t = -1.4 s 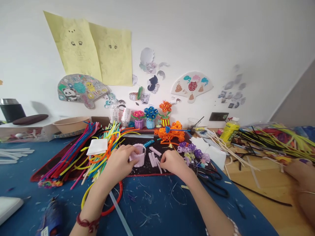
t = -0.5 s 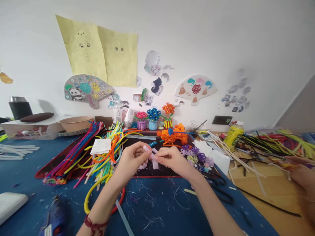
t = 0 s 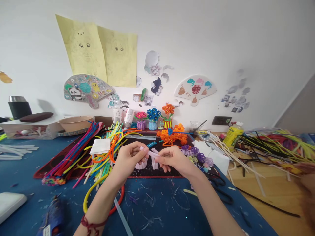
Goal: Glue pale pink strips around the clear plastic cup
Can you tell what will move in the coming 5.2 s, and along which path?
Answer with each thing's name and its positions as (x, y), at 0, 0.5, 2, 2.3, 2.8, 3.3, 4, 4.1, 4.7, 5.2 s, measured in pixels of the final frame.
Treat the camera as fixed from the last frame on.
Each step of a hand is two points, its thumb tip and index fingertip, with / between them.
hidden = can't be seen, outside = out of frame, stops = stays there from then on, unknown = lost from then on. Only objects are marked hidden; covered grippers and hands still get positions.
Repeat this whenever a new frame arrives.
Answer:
pale pink pipe cleaner strip: (149, 152) (148, 148) (149, 148) (147, 149) (148, 150) (154, 155) (149, 150) (149, 149) (151, 146) (152, 146)
left hand: (151, 148)/(148, 151) (155, 150)/(152, 154) (156, 149)/(152, 153) (152, 147)/(151, 148) (155, 150)/(153, 153) (161, 159)/(158, 169) (155, 151)/(152, 149) (153, 150)/(151, 147) (148, 143)/(147, 144) (147, 144)/(145, 144)
right hand: (153, 159)/(157, 166) (154, 155)/(155, 157) (156, 151)/(154, 147) (155, 151)/(154, 151) (151, 160)/(152, 167) (153, 157)/(153, 155) (157, 153)/(158, 149) (157, 151)/(158, 149) (157, 151)/(158, 149) (160, 148)/(157, 148)

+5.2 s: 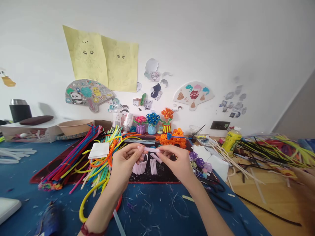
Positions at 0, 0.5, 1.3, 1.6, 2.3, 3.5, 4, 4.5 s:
pale pink pipe cleaner strip: (151, 150) (150, 150) (143, 154) (130, 170) (141, 153) (146, 156) (146, 153) (146, 152)
left hand: (146, 148)/(144, 149) (144, 147)/(143, 148) (92, 195)/(88, 188) (130, 178)/(126, 168) (141, 152)/(137, 149) (137, 159)/(138, 160) (141, 158)/(140, 160) (144, 159)/(140, 167)
right hand: (158, 153)/(156, 153) (159, 153)/(155, 155) (155, 157)/(151, 160) (145, 170)/(142, 172) (155, 158)/(150, 160) (157, 156)/(152, 159) (158, 155)/(153, 156) (159, 154)/(154, 155)

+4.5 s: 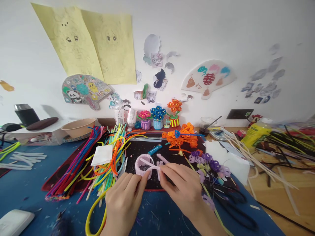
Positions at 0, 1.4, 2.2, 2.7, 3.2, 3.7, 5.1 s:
pale pink pipe cleaner strip: (150, 167) (151, 175) (147, 173) (147, 170) (132, 193) (137, 207) (141, 205)
left hand: (147, 176)/(143, 185) (143, 179)/(147, 176) (140, 176)/(140, 170) (137, 177)/(135, 167) unknown
right hand: (165, 171)/(159, 172) (160, 175)/(157, 178) (164, 171)/(158, 174) (165, 168)/(159, 167) (154, 190)/(147, 190) (152, 200)/(144, 202) (150, 203)/(144, 204)

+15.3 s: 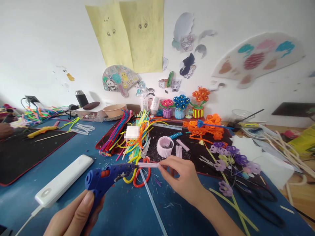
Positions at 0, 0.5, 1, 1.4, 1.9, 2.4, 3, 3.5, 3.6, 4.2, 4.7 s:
cup wrapped in pale pink strips: (165, 147) (165, 147) (165, 147) (165, 143) (167, 143) (168, 143) (169, 140) (175, 151) (174, 153) (175, 158) (177, 158)
pale pink pipe cleaner strip: (149, 165) (157, 156) (183, 150) (178, 152) (174, 152) (177, 147) (178, 147) (182, 154) (182, 156) (180, 161) (181, 162)
right hand: (162, 166)/(159, 170) (171, 158)/(168, 163) (194, 152)/(194, 159) (187, 153)/(187, 159) (182, 152)/(182, 157) (178, 148)/(179, 155) (180, 143)/(180, 150) (182, 144)/(180, 142) (179, 148)/(177, 144) (178, 151)/(176, 148) (182, 151)/(177, 147)

